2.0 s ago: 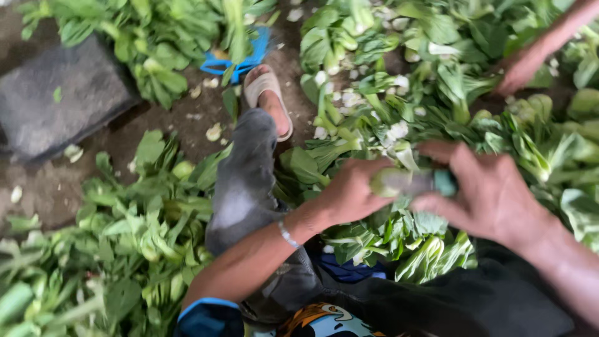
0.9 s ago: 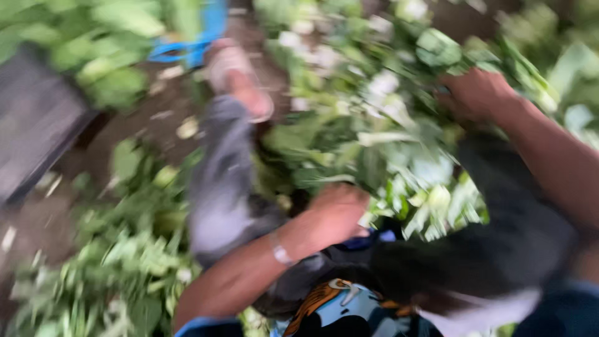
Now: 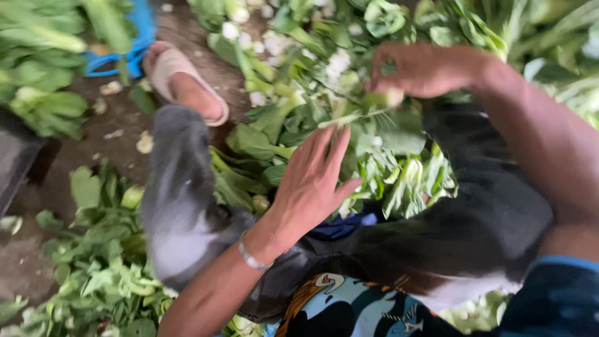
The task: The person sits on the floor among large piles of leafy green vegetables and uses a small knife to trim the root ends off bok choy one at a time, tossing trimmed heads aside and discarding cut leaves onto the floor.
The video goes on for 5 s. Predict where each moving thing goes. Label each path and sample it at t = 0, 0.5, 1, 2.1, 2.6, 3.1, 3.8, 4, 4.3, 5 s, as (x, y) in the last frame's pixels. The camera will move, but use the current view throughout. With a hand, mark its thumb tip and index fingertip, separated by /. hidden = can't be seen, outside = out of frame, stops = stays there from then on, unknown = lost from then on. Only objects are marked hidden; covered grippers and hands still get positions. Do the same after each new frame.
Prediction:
small knife with teal handle: (388, 67) (344, 62) (333, 124) (323, 160) (317, 167) (329, 134) (330, 69) (330, 57) (318, 26) (406, 95)
bok choy head: (382, 105) (311, 108) (291, 121) (311, 143) (321, 150) (319, 155) hidden hidden hidden hidden
left hand: (356, 182)/(343, 129) (319, 125)/(300, 99) (313, 132)/(283, 94) (321, 156)/(317, 133) (332, 163)/(328, 144) (337, 163)/(329, 149) (345, 186)/(327, 153) (353, 201)/(343, 171) (342, 207)/(335, 169) (335, 221)/(335, 176)
right hand: (372, 87)/(377, 78) (333, 103)/(315, 97) (337, 147)/(356, 106) (331, 169)/(368, 132) (328, 170)/(370, 135) (352, 143)/(382, 118) (394, 108)/(400, 88) (336, 75)/(345, 62) (308, 55)/(317, 24) (407, 118)/(404, 87)

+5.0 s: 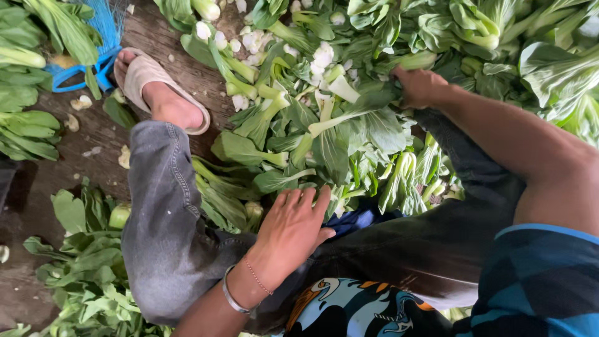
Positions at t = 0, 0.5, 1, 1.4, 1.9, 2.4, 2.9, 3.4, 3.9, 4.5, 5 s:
small knife with teal handle: (397, 84) (376, 88) (320, 100) (302, 178) (309, 199) (311, 204) (330, 118) (359, 165) (396, 62) (366, 61) (428, 30)
bok choy head: (404, 66) (340, 94) (289, 147) (266, 142) (306, 164) (308, 181) (307, 187) (321, 191) (297, 131) (223, 83) hidden
left hand: (329, 235)/(325, 188) (340, 206)/(327, 151) (306, 153)/(286, 128) (289, 152)/(251, 122) (321, 178)/(306, 144) (316, 190)/(308, 162) (322, 199)/(307, 169) (341, 222)/(342, 173) (322, 150)/(309, 117) (142, 94)/(174, 67) (113, 49)/(90, 16)
right hand: (399, 109)/(393, 75) (342, 103)/(344, 59) (309, 126)/(295, 101) (315, 194)/(337, 146) (321, 210)/(360, 163) (329, 215)/(369, 165) (355, 130)/(377, 105) (349, 214)/(319, 178) (374, 113)/(369, 100) (362, 86)/(353, 66) (436, 45)/(441, 34)

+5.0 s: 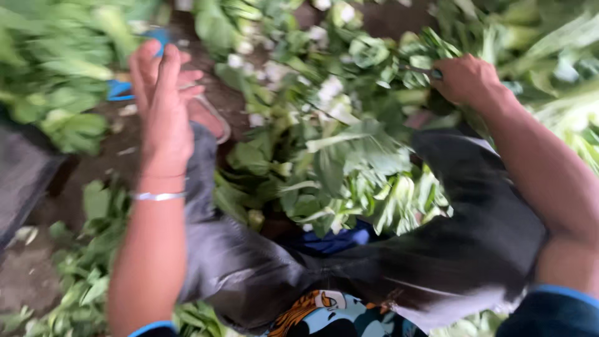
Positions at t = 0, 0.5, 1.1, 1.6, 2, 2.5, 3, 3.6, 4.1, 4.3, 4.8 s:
small knife with teal handle: (427, 72) (411, 59) (375, 31) (354, 21) (350, 22) (287, 91) (287, 97) (283, 85) (278, 85) (294, 72) (288, 73)
large bok choy head: hidden (396, 108) (346, 91) (267, 69) (259, 53) (269, 63) (274, 68) (277, 67) (269, 69) (261, 69) (284, 79)
left hand: (164, 52)/(153, 33) (258, 93)/(240, 51) (333, 130)/(315, 63) (299, 97)/(277, 48) (294, 68)/(252, 24) (300, 86)/(274, 42) (303, 93)/(277, 57) (305, 97)/(281, 57) (295, 95)/(275, 55) (288, 87)/(266, 49) (306, 97)/(290, 62)
right hand: (433, 84)/(439, 76) (419, 111)/(412, 90) (372, 85)/(394, 29) (365, 63)/(368, 45) (372, 52)/(375, 22) (314, 96)/(320, 68) (311, 106)/(317, 73) (309, 98)/(315, 62) (306, 96)/(313, 60) (317, 81)/(329, 50) (317, 87)/(324, 54)

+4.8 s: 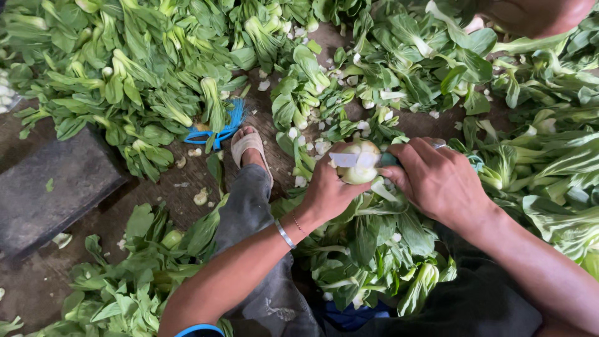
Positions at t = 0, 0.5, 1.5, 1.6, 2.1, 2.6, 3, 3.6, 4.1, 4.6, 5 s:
small knife with teal handle: (365, 160) (395, 133) (400, 142) (407, 130) (405, 141) (379, 159) (382, 109) (388, 7) (452, 134) (484, 196) (469, 203)
large bok choy head: (358, 163) (353, 158) (339, 142) (349, 143) (356, 144) (346, 164) hidden hidden hidden hidden hidden
left hand: (372, 180)/(366, 153) (371, 173)/(356, 148) (343, 155)/(321, 126) (355, 160)/(331, 129) (381, 146)/(371, 118) (316, 128)/(278, 125) (430, 295)/(442, 278) (390, 286)/(406, 279) (402, 300)/(412, 279) (407, 288)/(419, 260) (408, 286)/(422, 261)
right hand: (386, 174)/(395, 153) (417, 149)/(420, 146) (409, 155)/(436, 148) (409, 147)/(434, 134) (383, 171)/(390, 134) (349, 178)/(361, 148) (387, 254)/(377, 238) outside (469, 198)/(474, 194) (482, 213)/(495, 198) (470, 213)/(479, 201)

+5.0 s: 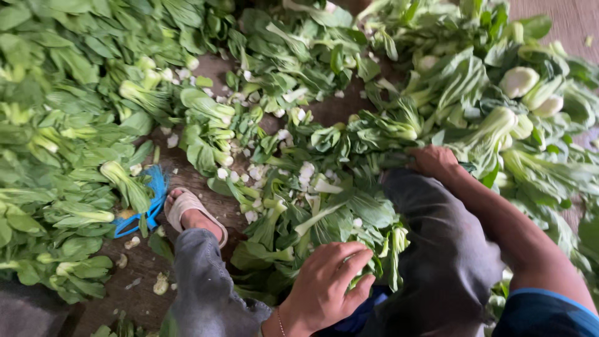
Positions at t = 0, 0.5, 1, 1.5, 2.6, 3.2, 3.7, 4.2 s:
small knife with teal handle: (401, 157) (406, 133) (322, 185) (318, 195) (326, 195) (319, 194) (327, 188) (326, 198)
leafy bok choy head: (386, 161) (381, 146) (289, 183) (281, 178) (307, 215) (309, 215) (312, 208) (309, 208)
left hand: (370, 278)/(369, 251) (341, 237)/(330, 219) (249, 200)/(257, 176) (270, 200)/(259, 190) (328, 234)/(315, 194) (325, 230)/(311, 198) (318, 227)/(307, 193) (317, 222)/(308, 195)
right hand: (406, 166)/(408, 152) (399, 147)/(407, 137) (323, 217)/(319, 196) (316, 217)/(306, 194) (328, 239)/(305, 195) (328, 227)/(314, 192) (327, 220)/(322, 187) (335, 215)/(330, 195)

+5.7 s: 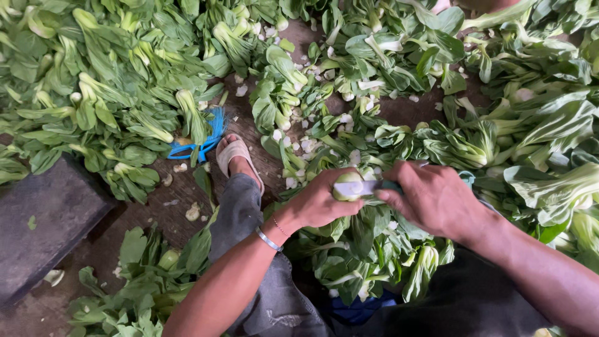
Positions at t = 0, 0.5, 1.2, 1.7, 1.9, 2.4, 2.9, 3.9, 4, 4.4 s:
small knife with teal handle: (368, 187) (389, 182) (376, 184) (373, 181) (373, 179) hidden hidden (473, 184) (473, 187) (475, 166)
left hand: (362, 205)/(362, 193) (368, 206)/(373, 183) (365, 187)/(346, 156) (361, 181)/(339, 154) (355, 174)/(333, 150) (324, 152)/(309, 135) (396, 217)/(384, 210) (377, 227)/(366, 222) (376, 227)/(365, 221) (387, 210)/(370, 210)
right hand: (384, 194)/(397, 175) (380, 201)/(383, 163) (371, 199)/(373, 172) (374, 195)/(380, 166) (376, 194)/(382, 163) (412, 230)/(410, 212) outside (489, 199)/(488, 193) (480, 199)/(485, 192) (475, 172)/(489, 166)

